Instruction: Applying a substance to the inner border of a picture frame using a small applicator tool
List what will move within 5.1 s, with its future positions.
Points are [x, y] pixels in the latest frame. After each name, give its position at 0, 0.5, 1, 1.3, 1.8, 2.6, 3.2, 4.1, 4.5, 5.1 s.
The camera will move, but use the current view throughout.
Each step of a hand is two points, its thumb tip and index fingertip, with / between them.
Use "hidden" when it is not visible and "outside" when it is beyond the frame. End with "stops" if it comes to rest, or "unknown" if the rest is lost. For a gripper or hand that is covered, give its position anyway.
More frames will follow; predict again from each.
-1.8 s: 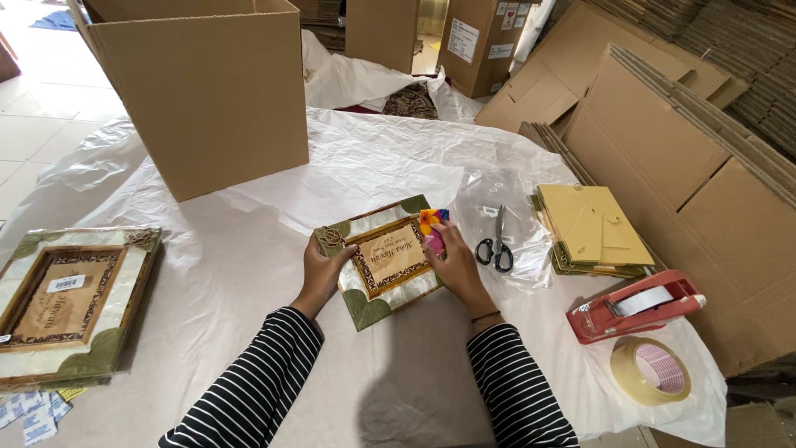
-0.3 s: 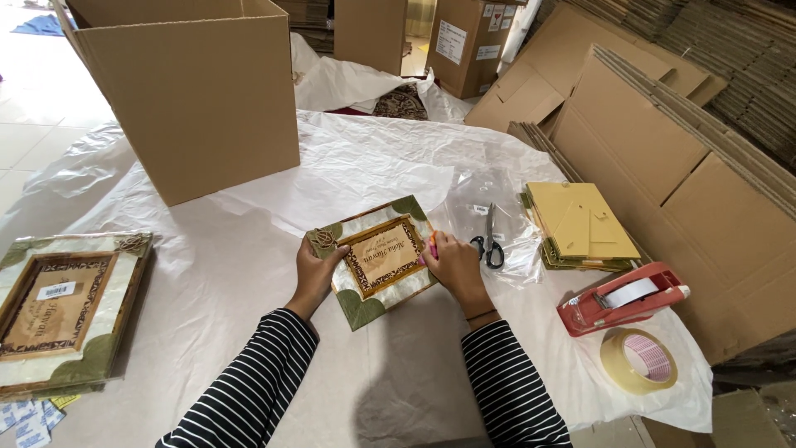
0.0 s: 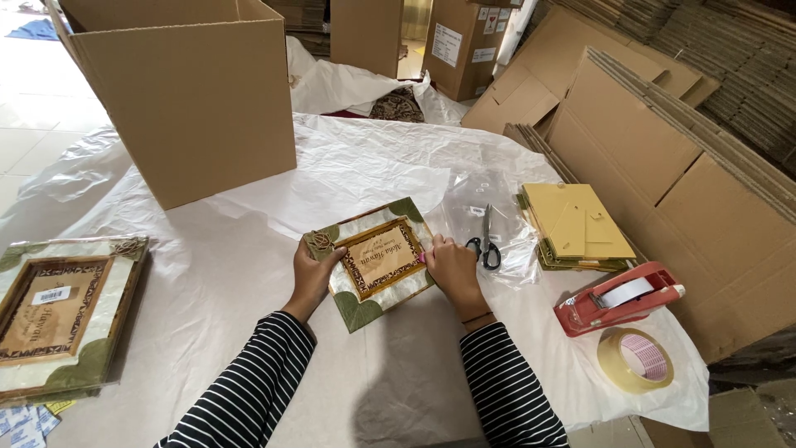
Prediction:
small multicolored cloth: [424, 254] [430, 242] [425, 228] [423, 228] [422, 228] [395, 239] [361, 278] [401, 233] [365, 252] [378, 262]
right hand: [431, 250]/[437, 252] [433, 239]/[439, 244] [423, 243]/[423, 234] [424, 243]/[421, 234] [422, 243]/[419, 236] [396, 262]/[390, 254] [360, 301]/[366, 298] [386, 263]/[394, 237] [362, 289]/[360, 268] [385, 278]/[382, 275]

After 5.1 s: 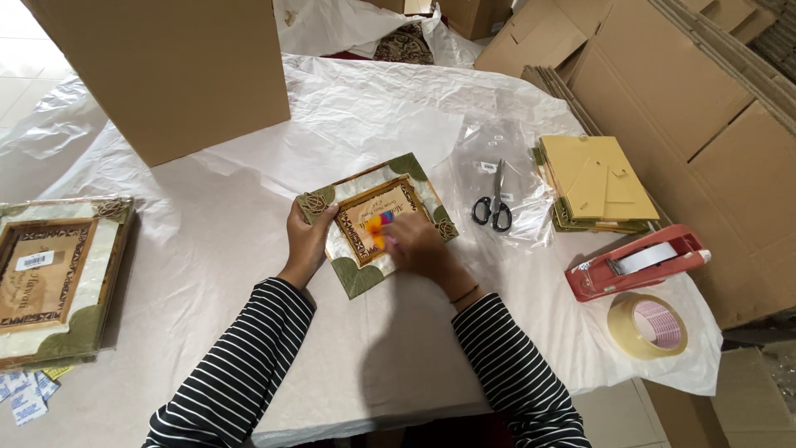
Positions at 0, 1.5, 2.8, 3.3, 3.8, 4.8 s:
small multicolored cloth: [379, 225] [440, 205] [438, 205] [336, 277] [419, 215] [445, 205]
left hand: [339, 206]/[322, 198] [340, 207]/[325, 198] [314, 192]/[322, 186] [319, 192]/[322, 190] [323, 192]/[326, 192] [316, 190]/[325, 188]
right hand: [387, 242]/[384, 239] [442, 206]/[435, 196] [441, 197]/[435, 188] [345, 288]/[318, 274] [418, 220]/[409, 197] [428, 209]/[433, 202]

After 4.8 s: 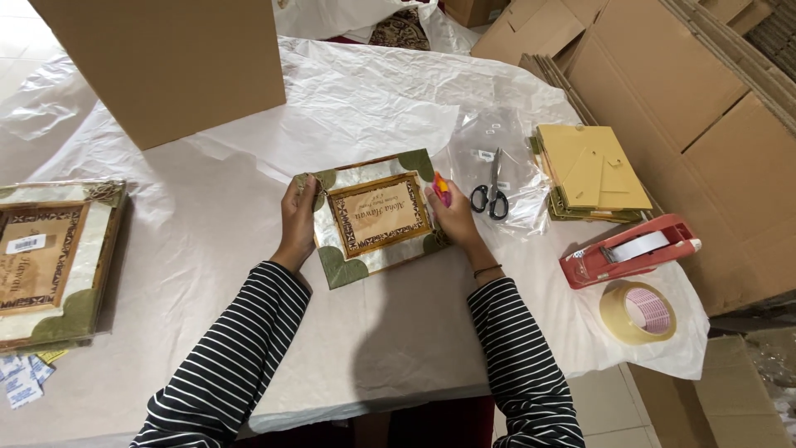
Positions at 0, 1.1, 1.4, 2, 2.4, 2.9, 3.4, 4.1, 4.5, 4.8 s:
green and white picture frame: [377, 217] [382, 223] [385, 223] [391, 228] [390, 231] [391, 236] stops
left hand: [313, 173]/[322, 172] [315, 181]/[326, 180] [320, 186]/[330, 179] [329, 187]/[336, 178] [333, 186]/[338, 180] [331, 186]/[339, 190] [338, 189]/[342, 196] [339, 194]/[343, 201] [339, 193]/[344, 199] [334, 190]/[339, 196]
right hand: [424, 194]/[429, 187] [451, 178]/[435, 187] [451, 179]/[437, 169] [459, 174]/[458, 161] [437, 184]/[437, 170] [436, 183]/[438, 165] [443, 176]/[432, 164] [430, 191]/[421, 182] [453, 182]/[446, 171] [444, 186]/[439, 173]

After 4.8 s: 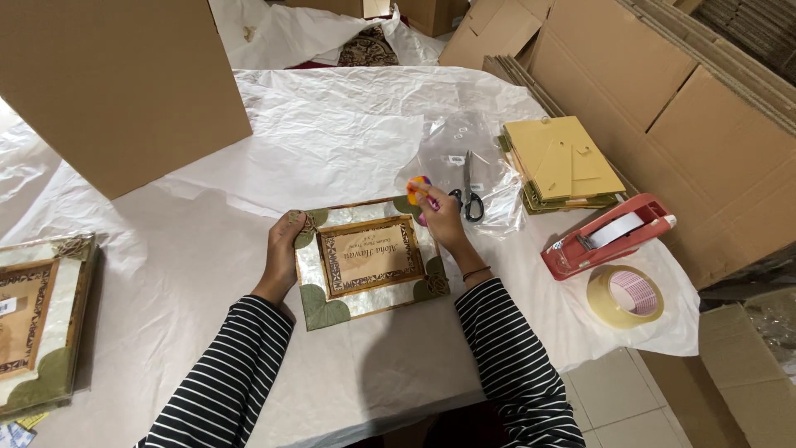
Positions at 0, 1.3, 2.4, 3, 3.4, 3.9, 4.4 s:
right hand: [415, 195]/[408, 183] [406, 196]/[412, 199] [410, 193]/[407, 181] [400, 208]/[399, 191] [410, 194]/[412, 186] [415, 188]/[405, 183] [410, 194]/[402, 186]

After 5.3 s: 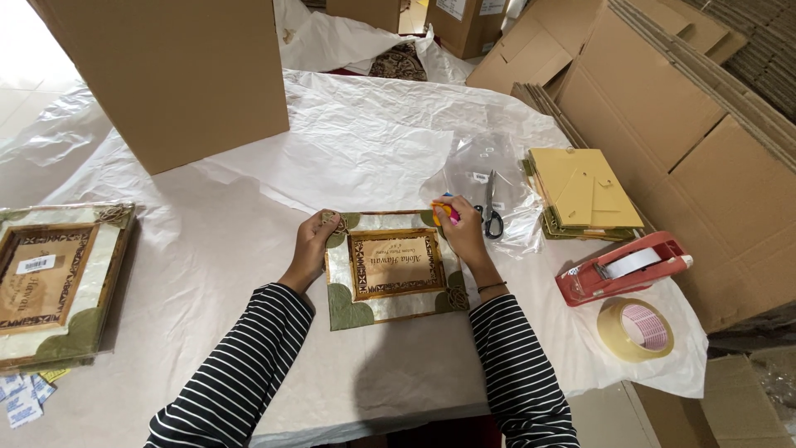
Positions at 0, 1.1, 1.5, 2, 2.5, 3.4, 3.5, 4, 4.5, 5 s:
small multicolored cloth: [444, 210] [449, 216] [453, 212] [460, 211] [453, 223] [449, 220] [450, 219] [450, 219] [435, 226] [440, 219]
right hand: [435, 208]/[433, 202] [437, 214]/[435, 204] [441, 208]/[439, 202] [444, 211]/[443, 201] [442, 218]/[437, 206] [437, 219]/[433, 206] [437, 218]/[433, 206] [437, 214]/[434, 203] [428, 227]/[417, 211] [429, 213]/[427, 207]

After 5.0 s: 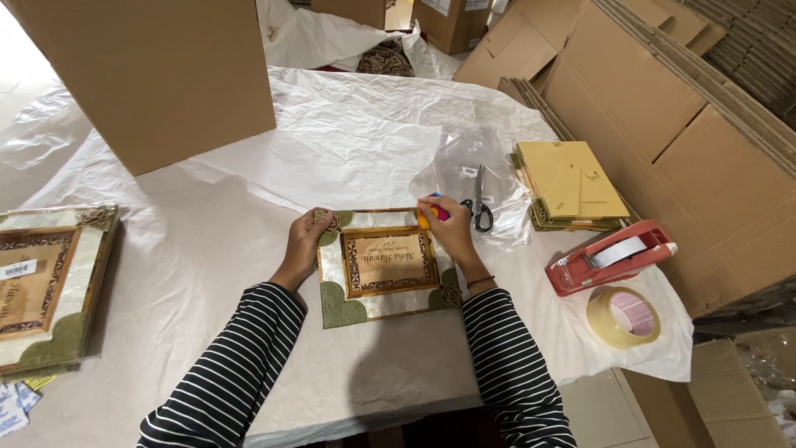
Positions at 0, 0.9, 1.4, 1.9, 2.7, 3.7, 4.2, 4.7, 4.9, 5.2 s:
small multicolored cloth: [430, 213] [446, 206] [442, 218] [451, 212] [450, 218] [451, 229] [454, 238] [463, 238] [451, 238] [442, 242]
right hand: [419, 208]/[417, 201] [432, 202]/[432, 194] [428, 218]/[429, 207] [440, 203]/[435, 198] [436, 217]/[431, 207] [431, 223]/[446, 215] [441, 234]/[440, 227] [453, 219]/[451, 215] [447, 221]/[445, 215] [430, 237]/[435, 220]

